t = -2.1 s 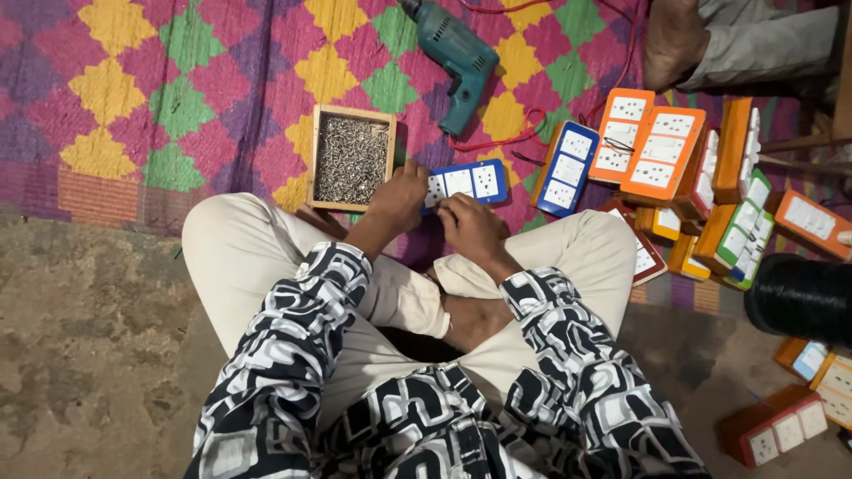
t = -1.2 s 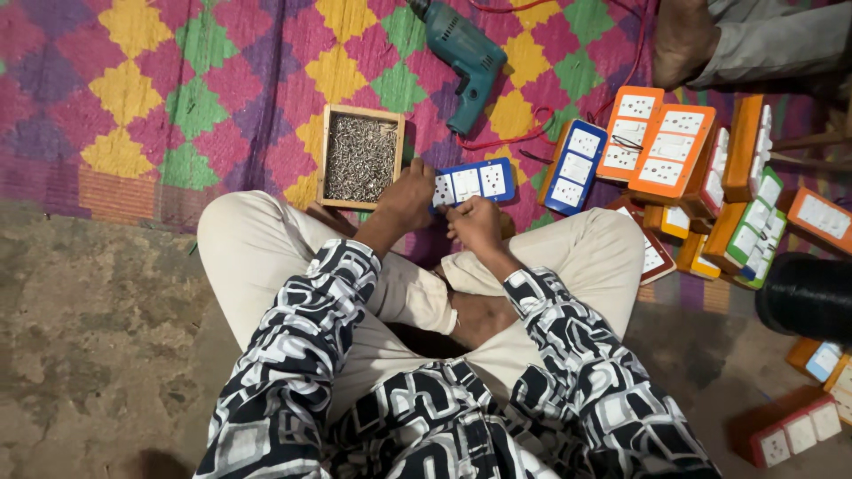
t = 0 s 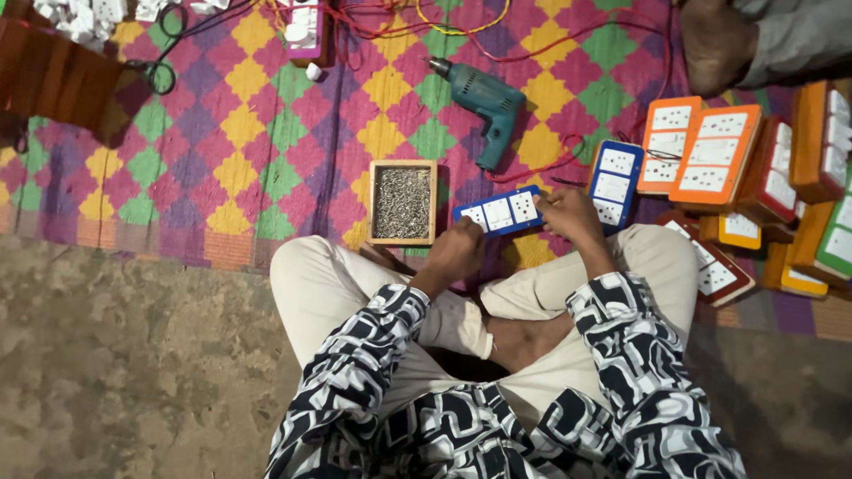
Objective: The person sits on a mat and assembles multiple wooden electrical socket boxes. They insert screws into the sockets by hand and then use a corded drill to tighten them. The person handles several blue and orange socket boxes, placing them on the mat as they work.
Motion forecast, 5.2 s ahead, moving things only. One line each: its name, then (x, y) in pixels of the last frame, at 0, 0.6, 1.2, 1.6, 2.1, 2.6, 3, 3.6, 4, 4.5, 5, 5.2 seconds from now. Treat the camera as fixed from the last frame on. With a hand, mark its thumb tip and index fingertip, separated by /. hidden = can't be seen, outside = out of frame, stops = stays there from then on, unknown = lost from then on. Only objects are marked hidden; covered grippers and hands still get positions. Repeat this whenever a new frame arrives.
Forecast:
left hand: (480, 242)/(475, 236) (463, 243)/(466, 240) (411, 201)/(404, 199) (399, 207)/(398, 204) (471, 207)/(474, 212) (497, 195)/(493, 201) (468, 185)/(455, 180) (432, 194)/(422, 187) (459, 216)/(446, 194) (479, 205)/(451, 191) (510, 243)/(494, 187) (491, 249)/(487, 191)
right hand: (536, 199)/(544, 211) (594, 183)/(597, 189) (585, 187)/(587, 192) (586, 191)/(589, 197) (470, 228)/(474, 222) (504, 206)/(502, 206) (515, 208)/(518, 206) (512, 210)/(517, 208) (508, 214)/(526, 211) (535, 220)/(542, 220) (610, 196)/(608, 205) (597, 200)/(594, 206)

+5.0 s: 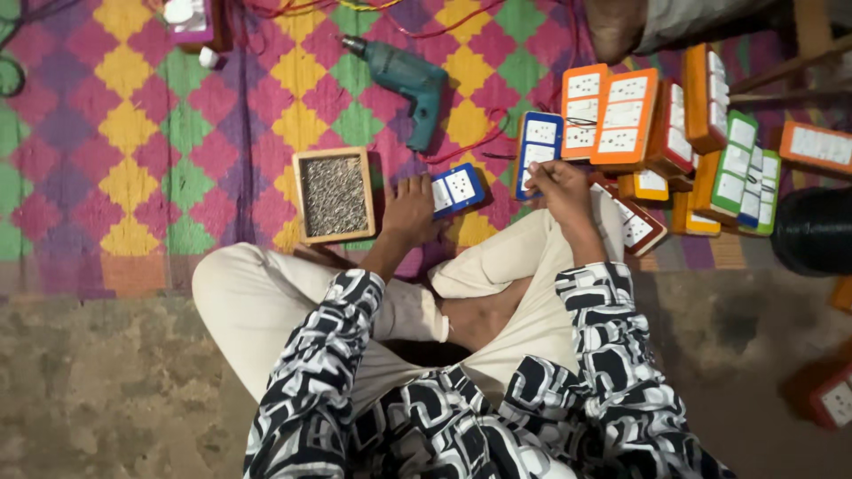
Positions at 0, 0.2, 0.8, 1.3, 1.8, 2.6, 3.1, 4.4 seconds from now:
blue socket box: (443, 193) (442, 194) (304, 117) (272, 117) (278, 109) stops
blue socket box: (538, 154) (538, 154) (538, 154) (538, 154) (538, 154) (538, 154) hidden (520, 174)
teal corded drill: (407, 80) (407, 80) (407, 80) (407, 80) (421, 82) (7, 457) outside (232, 402)
left hand: (445, 225)/(422, 171) (428, 233)/(416, 175) (293, 145)/(275, 97) (273, 177)/(227, 132) (303, 292)/(266, 267) outside outside (267, 400)/(214, 400)
right hand: (533, 169)/(532, 177) (521, 173)/(519, 179) (501, 192)/(500, 199) (461, 193)/(470, 197) (427, 113)/(436, 104) (424, 171)/(416, 165) unknown

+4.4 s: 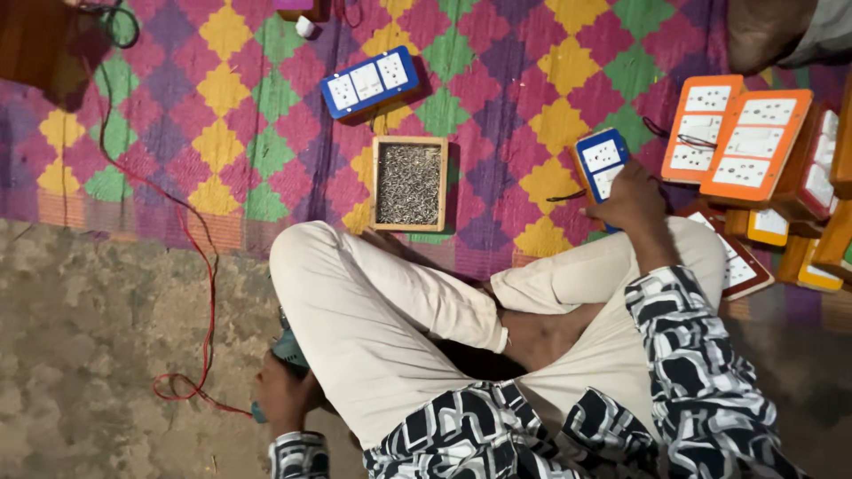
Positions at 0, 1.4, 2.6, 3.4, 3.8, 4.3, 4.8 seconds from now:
blue socket box: (369, 82) (468, 100) (492, 77) stops
blue socket box: (607, 178) (592, 173) (526, 210) (532, 219) stops
left hand: (316, 358)/(269, 349) (477, 122)/(434, 75) (409, 191)/(409, 186) (457, 203)/(448, 197) (497, 240)/(492, 239) (497, 240)/(486, 229) (549, 289)/(555, 258)
right hand: (588, 214)/(629, 168) (567, 213)/(607, 170) (530, 243)/(527, 189) (540, 228)/(536, 218) (509, 245)/(504, 244) (506, 239)/(499, 235) (523, 203)/(518, 210)

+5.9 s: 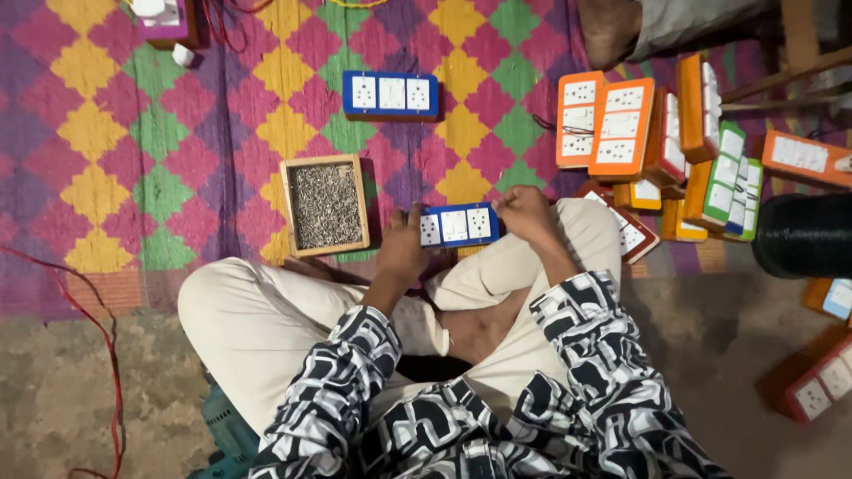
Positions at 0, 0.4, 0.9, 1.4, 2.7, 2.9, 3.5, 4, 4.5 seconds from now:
blue socket box: (454, 225) (452, 227) (452, 225) (451, 225) (469, 222) (469, 222) (469, 222) (455, 223) (432, 200)
left hand: (431, 253)/(413, 202) (427, 254)/(411, 206) (427, 253)/(412, 207) (423, 249)/(415, 203) (336, 200)/(326, 200) (360, 201)/(354, 200) (451, 221)/(455, 218) (424, 240)/(431, 195) (415, 230)/(402, 175)
right hand: (494, 205)/(500, 208) (489, 206)/(493, 206) (477, 204)/(479, 201) (478, 196)/(483, 196) (448, 228)/(452, 223) (439, 235)/(439, 225) (460, 230)/(461, 226) (487, 210)/(486, 206) (467, 200)/(467, 199)

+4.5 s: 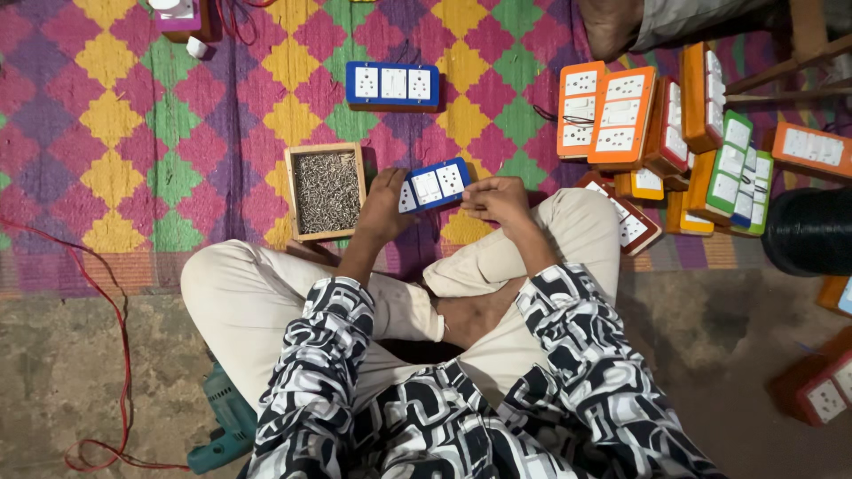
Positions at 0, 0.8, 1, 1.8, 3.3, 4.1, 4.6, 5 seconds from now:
blue socket box: (426, 188) (426, 190) (426, 191) (425, 189) (420, 191) (457, 186) stops
left hand: (416, 223)/(403, 168) (413, 228)/(407, 172) (410, 228)/(407, 170) (339, 187)/(334, 185) (407, 222)/(384, 168) (448, 222)/(421, 181) stops
right hand: (467, 194)/(468, 193) (457, 203)/(466, 206) (453, 202)/(476, 201) (456, 189)/(475, 192) (449, 200)/(446, 196) (460, 208)/(460, 206) (454, 212)/(457, 213) (452, 212)/(459, 210)

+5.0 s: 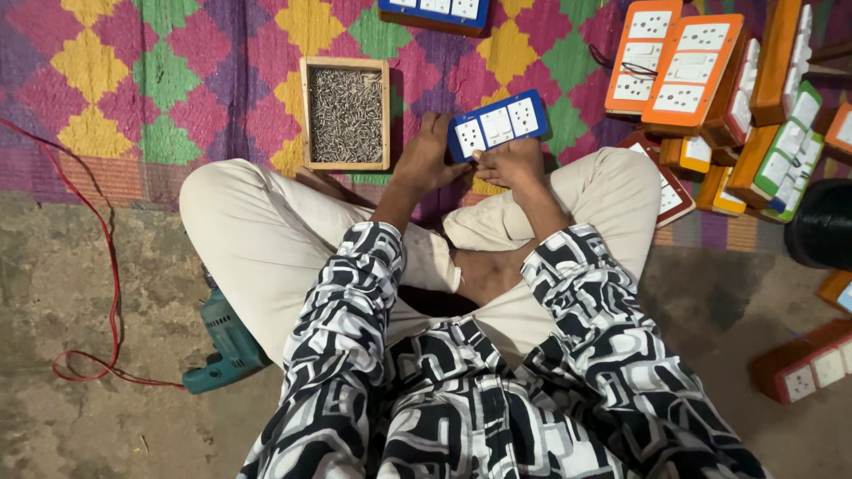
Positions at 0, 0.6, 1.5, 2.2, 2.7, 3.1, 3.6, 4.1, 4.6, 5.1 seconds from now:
right hand: (475, 155)/(483, 154) (475, 157)/(477, 158) (478, 157)/(481, 163) (504, 146)/(507, 152) (490, 155)/(492, 160) (484, 155)/(489, 162) (482, 156)/(490, 162) (483, 154)/(490, 160) (485, 160)/(489, 160) (485, 152)/(497, 160)

